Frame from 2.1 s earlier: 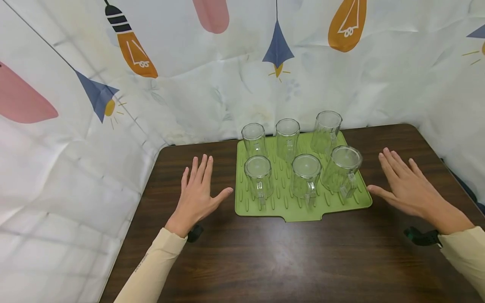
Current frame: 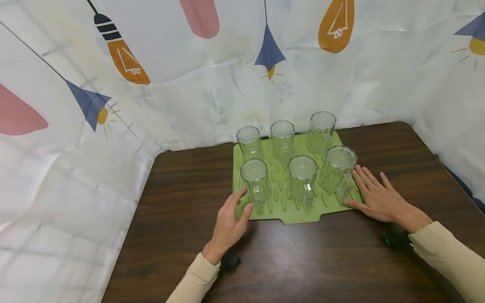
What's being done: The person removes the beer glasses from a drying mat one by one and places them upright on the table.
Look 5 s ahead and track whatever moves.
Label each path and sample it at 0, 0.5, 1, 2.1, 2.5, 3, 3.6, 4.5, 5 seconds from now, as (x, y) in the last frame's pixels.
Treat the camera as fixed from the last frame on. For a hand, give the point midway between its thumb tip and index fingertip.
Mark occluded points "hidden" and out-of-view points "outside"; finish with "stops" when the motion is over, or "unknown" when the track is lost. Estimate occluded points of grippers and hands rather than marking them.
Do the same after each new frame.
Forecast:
clear glass beer mug: (256, 182) (256, 182) (256, 182) (256, 182) (255, 181) (256, 181) (256, 181) (252, 177) (245, 173)
left hand: (242, 198) (246, 202) (252, 203) (254, 202) (253, 201) (255, 200) (256, 200) (251, 197) (243, 195)

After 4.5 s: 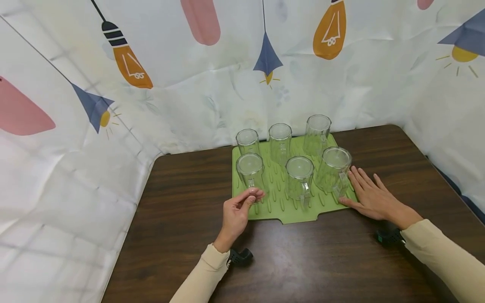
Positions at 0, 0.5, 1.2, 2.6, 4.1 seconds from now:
clear glass beer mug: (252, 176) (245, 173) (240, 168) (238, 164) (242, 168)
left hand: (251, 196) (243, 194) (234, 190) (230, 186) (239, 192)

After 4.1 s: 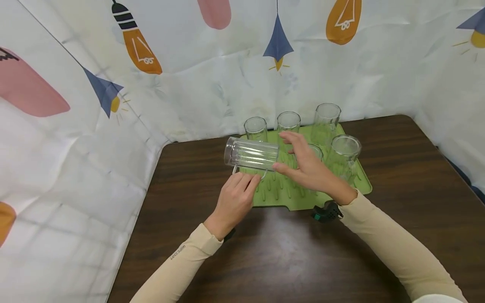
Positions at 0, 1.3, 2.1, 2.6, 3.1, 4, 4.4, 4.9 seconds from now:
clear glass beer mug: (252, 155) (249, 152) (251, 150) (253, 144) stops
left hand: (249, 179) (243, 178) (247, 176) (235, 169) (228, 169) (231, 165) (229, 163) (227, 163)

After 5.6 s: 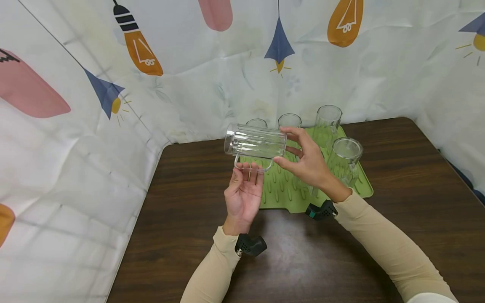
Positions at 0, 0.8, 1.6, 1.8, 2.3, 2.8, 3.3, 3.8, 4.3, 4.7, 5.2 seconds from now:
clear glass beer mug: (255, 142) (253, 140) (239, 144) (237, 146) (231, 150) (223, 150) (217, 148) (213, 148) (213, 147) (214, 145) (218, 142)
left hand: (230, 167) (230, 169) (223, 171) (221, 172) (219, 173) (213, 170) (207, 166) (204, 164) (204, 161) (206, 157) (211, 153)
right hand: (272, 144) (271, 142) (296, 125) (304, 127) (325, 129) (346, 133) (358, 148) (363, 164) (358, 175) (353, 179) (351, 181)

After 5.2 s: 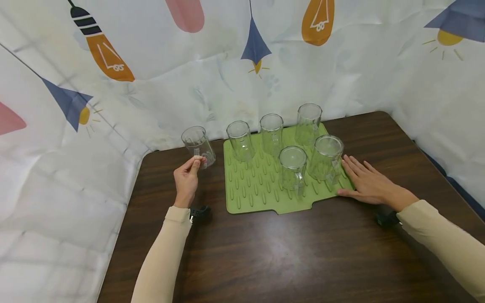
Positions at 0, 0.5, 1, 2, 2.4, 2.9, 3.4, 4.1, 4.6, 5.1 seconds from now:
left hand: (193, 159) (196, 156) (197, 155) (195, 157) (186, 159) (179, 165) (185, 167) (217, 176) (245, 182) (268, 188)

